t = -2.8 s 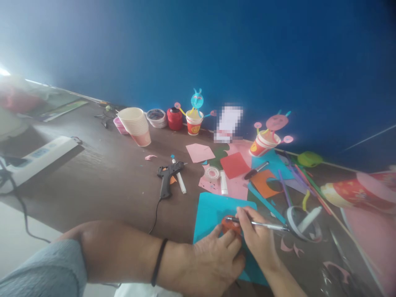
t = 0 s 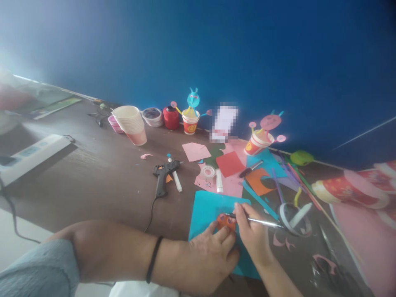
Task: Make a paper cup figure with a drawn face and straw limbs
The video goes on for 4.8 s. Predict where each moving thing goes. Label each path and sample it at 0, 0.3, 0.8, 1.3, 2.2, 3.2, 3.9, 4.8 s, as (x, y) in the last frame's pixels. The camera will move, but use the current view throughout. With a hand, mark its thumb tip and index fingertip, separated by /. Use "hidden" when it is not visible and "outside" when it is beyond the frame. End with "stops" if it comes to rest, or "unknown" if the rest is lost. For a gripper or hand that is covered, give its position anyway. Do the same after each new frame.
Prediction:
silver and black pen: (252, 219) (255, 222) (253, 220) (253, 220) (255, 220) (273, 222) (263, 222) (263, 221)
right hand: (237, 206)/(236, 218) (239, 207)/(237, 218) (237, 207)/(237, 218) (239, 206)/(238, 218) (238, 206)/(237, 219) (257, 205)/(253, 216) (244, 207)/(241, 218) (245, 205)/(243, 217)

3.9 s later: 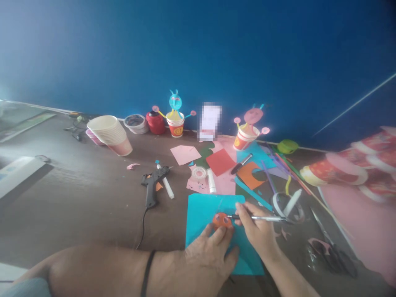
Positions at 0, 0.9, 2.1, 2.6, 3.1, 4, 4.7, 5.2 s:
left hand: (231, 266)/(233, 247) (227, 273)/(234, 246) stops

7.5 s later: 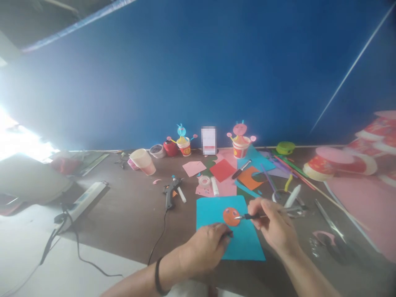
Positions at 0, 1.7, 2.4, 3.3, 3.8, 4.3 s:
silver and black pen: (266, 214) hidden hidden (256, 191) stops
left hand: (227, 237)/(234, 237) (224, 273)/(227, 257) (223, 233)/(219, 216) (220, 246)/(217, 219) (212, 246)/(214, 220) (215, 250)/(220, 223)
right hand: (262, 201)/(253, 215) (267, 187)/(275, 175) (248, 206)/(246, 205) (232, 219)/(236, 209) (233, 217)/(232, 207) (236, 218)/(230, 204)

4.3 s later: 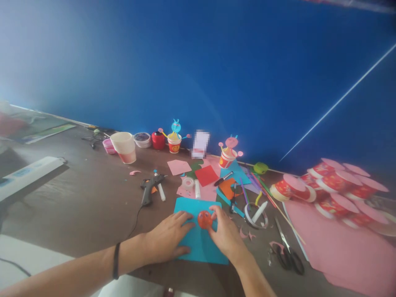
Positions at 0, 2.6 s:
left hand: (186, 255)/(197, 227) (138, 160)/(138, 163)
right hand: (212, 224)/(209, 210) (222, 245)/(222, 233)

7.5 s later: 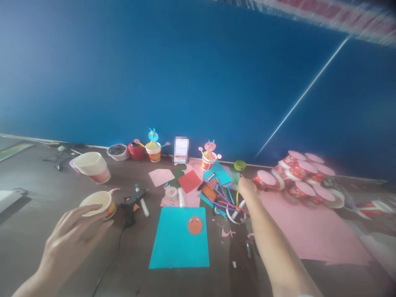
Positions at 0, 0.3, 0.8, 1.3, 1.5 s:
green straw: (236, 177) (236, 178) (199, 251) (196, 235) (189, 238)
right hand: (236, 183)/(239, 181) (236, 183)/(238, 181) (202, 254)/(199, 257) (241, 215)/(239, 211) (239, 215)/(237, 214)

